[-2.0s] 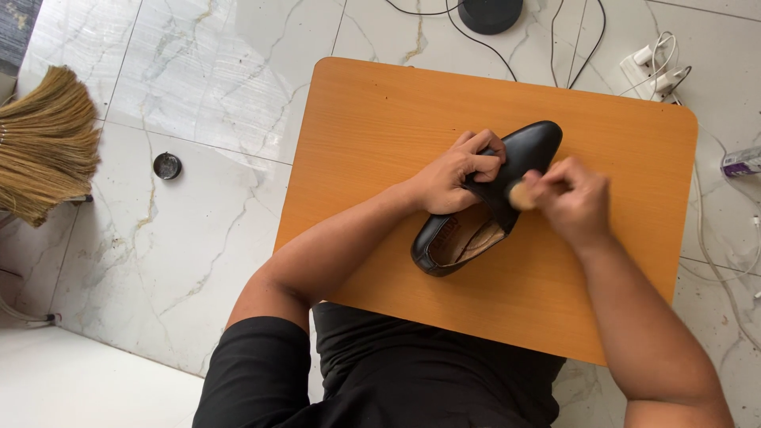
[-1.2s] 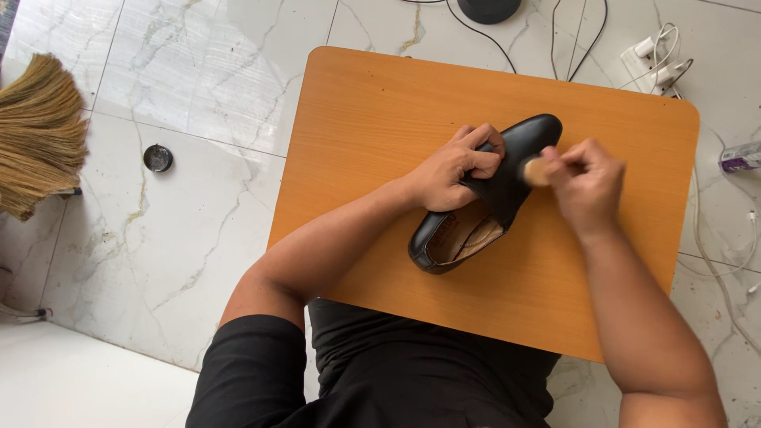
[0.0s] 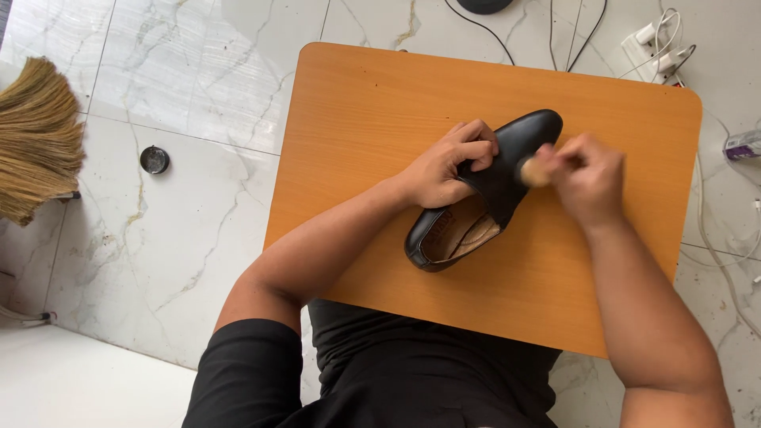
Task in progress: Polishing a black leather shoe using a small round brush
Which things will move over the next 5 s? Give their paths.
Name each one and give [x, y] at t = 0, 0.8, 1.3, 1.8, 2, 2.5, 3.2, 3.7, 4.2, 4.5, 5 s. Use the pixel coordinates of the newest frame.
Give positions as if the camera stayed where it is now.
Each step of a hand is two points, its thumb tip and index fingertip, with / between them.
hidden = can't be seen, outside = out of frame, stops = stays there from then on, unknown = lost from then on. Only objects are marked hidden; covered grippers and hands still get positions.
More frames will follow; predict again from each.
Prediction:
small round wooden brush: [534, 171] [509, 202] [524, 174] [535, 165] [525, 173] [518, 187] [522, 182] stops
right hand: [544, 154]/[557, 167] [514, 176]/[532, 188] [535, 152]/[549, 166] [545, 142]/[559, 159] [535, 150]/[549, 165] [523, 165]/[538, 176] [532, 159]/[545, 172] stops

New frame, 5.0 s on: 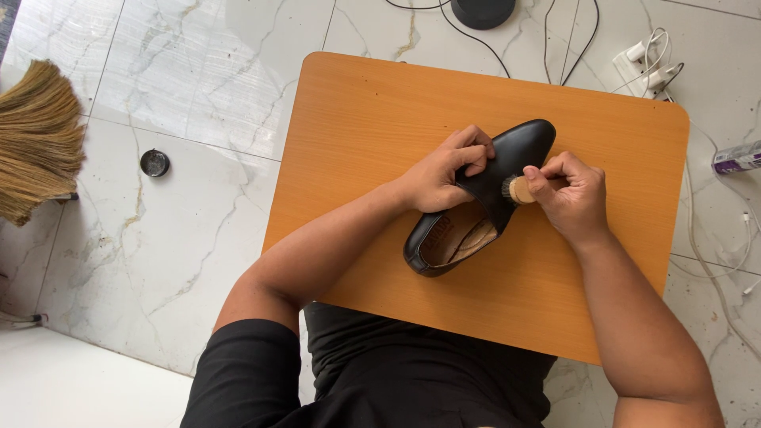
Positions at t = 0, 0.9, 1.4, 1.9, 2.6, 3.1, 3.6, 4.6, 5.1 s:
small round wooden brush: [520, 189] [527, 181] [537, 168] [512, 192] [542, 159] [524, 174] [498, 206] [522, 185] [531, 178]
left hand: [481, 190]/[465, 174] [480, 190]/[465, 175] [472, 187]/[464, 175] [476, 192]/[464, 176] [466, 188]/[464, 177] [470, 192]/[474, 177] [472, 190]/[478, 176] [481, 191]/[478, 176] [482, 189]/[476, 176]
right hand: [529, 167]/[541, 181] [534, 163]/[547, 176] [546, 150]/[560, 171] [527, 164]/[539, 184] [547, 146]/[561, 162] [534, 151]/[553, 169] [507, 183]/[524, 192] [530, 166]/[546, 175] [536, 158]/[552, 170]

